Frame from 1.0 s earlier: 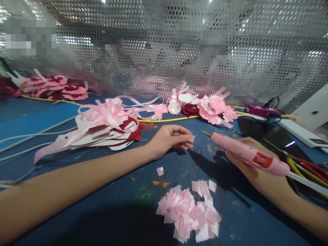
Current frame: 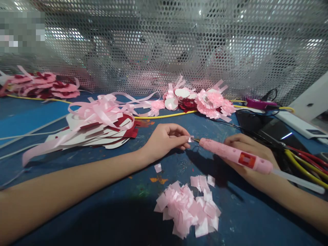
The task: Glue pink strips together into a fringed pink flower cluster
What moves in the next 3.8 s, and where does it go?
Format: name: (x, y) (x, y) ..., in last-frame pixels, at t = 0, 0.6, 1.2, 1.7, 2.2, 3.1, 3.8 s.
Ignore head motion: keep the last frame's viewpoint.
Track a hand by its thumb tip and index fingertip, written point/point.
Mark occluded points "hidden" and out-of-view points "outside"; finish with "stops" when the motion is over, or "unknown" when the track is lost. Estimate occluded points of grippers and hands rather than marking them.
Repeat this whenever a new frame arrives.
pink hot glue gun: (234, 154) (234, 156) (223, 138) (216, 127) stops
small pink ribbon piece: (191, 139) (190, 140) (191, 140) (194, 147) (210, 175) (211, 178) (211, 178)
left hand: (191, 139)/(190, 138) (192, 139)/(190, 139) (193, 141)/(189, 140) (198, 148)/(192, 146) (216, 175)/(207, 172) (213, 179)/(208, 177) (209, 179)/(208, 169)

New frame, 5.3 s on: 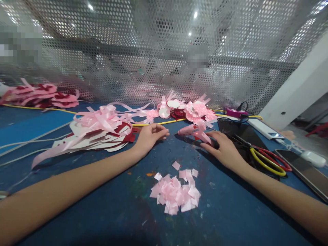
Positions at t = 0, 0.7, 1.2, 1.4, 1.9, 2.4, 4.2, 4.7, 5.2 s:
pink hot glue gun: (195, 130) (219, 115) (223, 120) (220, 124) (227, 122) (200, 134) (205, 137) (205, 138) hidden
left hand: (170, 130)/(166, 131) (171, 132)/(171, 130) (171, 131)/(174, 131) (170, 131)/(173, 132) (172, 134)/(172, 136) (173, 133)/(171, 147) (184, 159)/(187, 158) (186, 157)/(189, 150) (176, 143)/(176, 142)
right hand: (204, 143)/(205, 137) (212, 134)/(213, 133) (214, 133)/(218, 137) (213, 134)/(218, 135) (217, 133)/(220, 136) (203, 145)/(203, 141) (211, 149)/(209, 148) (211, 150)/(209, 147) unknown

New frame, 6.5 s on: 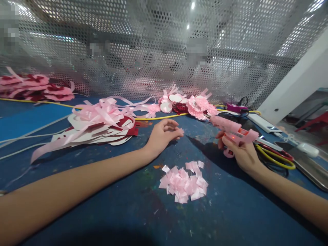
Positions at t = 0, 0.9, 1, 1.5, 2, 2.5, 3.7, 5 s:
pink hot glue gun: (233, 131) (211, 136) (216, 139) (216, 138) (231, 130) (221, 148) (216, 138) (215, 136)
small pink ribbon piece: (181, 132) (181, 133) (182, 132) (181, 132) (184, 133) (184, 134) (188, 136) (205, 164)
left hand: (184, 132)/(178, 126) (184, 133)/(179, 130) (184, 132)/(179, 130) (184, 133)/(178, 130) (185, 134)/(178, 128) (185, 134)/(176, 125) (187, 137)/(179, 126) (204, 164)/(200, 153)
right hand: (221, 137)/(218, 137) (215, 141)/(216, 148) (218, 144)/(220, 153) (223, 141)/(223, 154) (224, 137)/(219, 141) (213, 153)/(217, 156) (210, 146)/(211, 144) (211, 168)/(209, 171)

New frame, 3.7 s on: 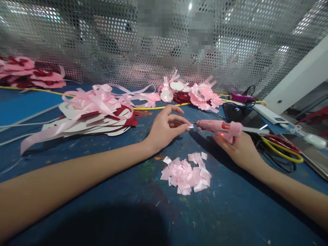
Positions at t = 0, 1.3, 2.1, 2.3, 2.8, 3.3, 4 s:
small pink ribbon piece: (191, 126) (209, 156) (211, 155) (212, 155) (211, 157) (209, 162) (208, 162)
left hand: (190, 127)/(181, 115) (208, 156)/(205, 144) (207, 155)/(204, 141) (206, 155)/(204, 141) (207, 157)/(206, 142) (205, 163)/(211, 151) (205, 164)/(212, 156)
right hand: (213, 137)/(215, 135) (216, 160)/(214, 163) (217, 159)/(215, 163) (217, 158)/(216, 163) (215, 160)/(214, 162) (211, 165)/(212, 165) (210, 164)/(209, 163)

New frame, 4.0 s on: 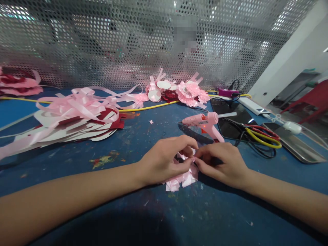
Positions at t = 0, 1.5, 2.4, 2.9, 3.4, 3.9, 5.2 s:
small pink ribbon piece: (194, 159) (192, 152) hidden hidden hidden (155, 118) hidden
left hand: (190, 160)/(196, 152) (192, 154)/(190, 140) (175, 127)/(175, 125) (157, 111)/(159, 113) (150, 100)/(156, 117) (158, 115)/(156, 105) (157, 115)/(151, 104)
right hand: (195, 160)/(196, 159) (201, 152)/(202, 154) (201, 158)/(214, 167) (202, 161)/(216, 169) (201, 160)/(216, 168) (203, 160)/(215, 170) (202, 161)/(214, 171)

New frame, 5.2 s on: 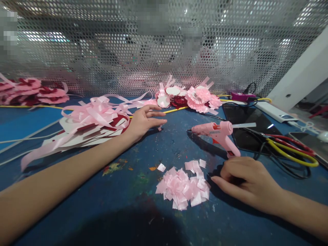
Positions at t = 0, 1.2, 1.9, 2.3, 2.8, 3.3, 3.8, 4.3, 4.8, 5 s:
small pink ribbon piece: hidden hidden hidden hidden hidden hidden (166, 124) (166, 130) stops
left hand: (166, 122)/(160, 111) (164, 116)/(156, 112) (163, 114)/(156, 109) (162, 110)/(153, 108) (166, 117)/(158, 107) (162, 114)/(161, 111) (166, 122)/(158, 105) (166, 126)/(163, 97) (168, 123)/(163, 103) (168, 122)/(165, 106)

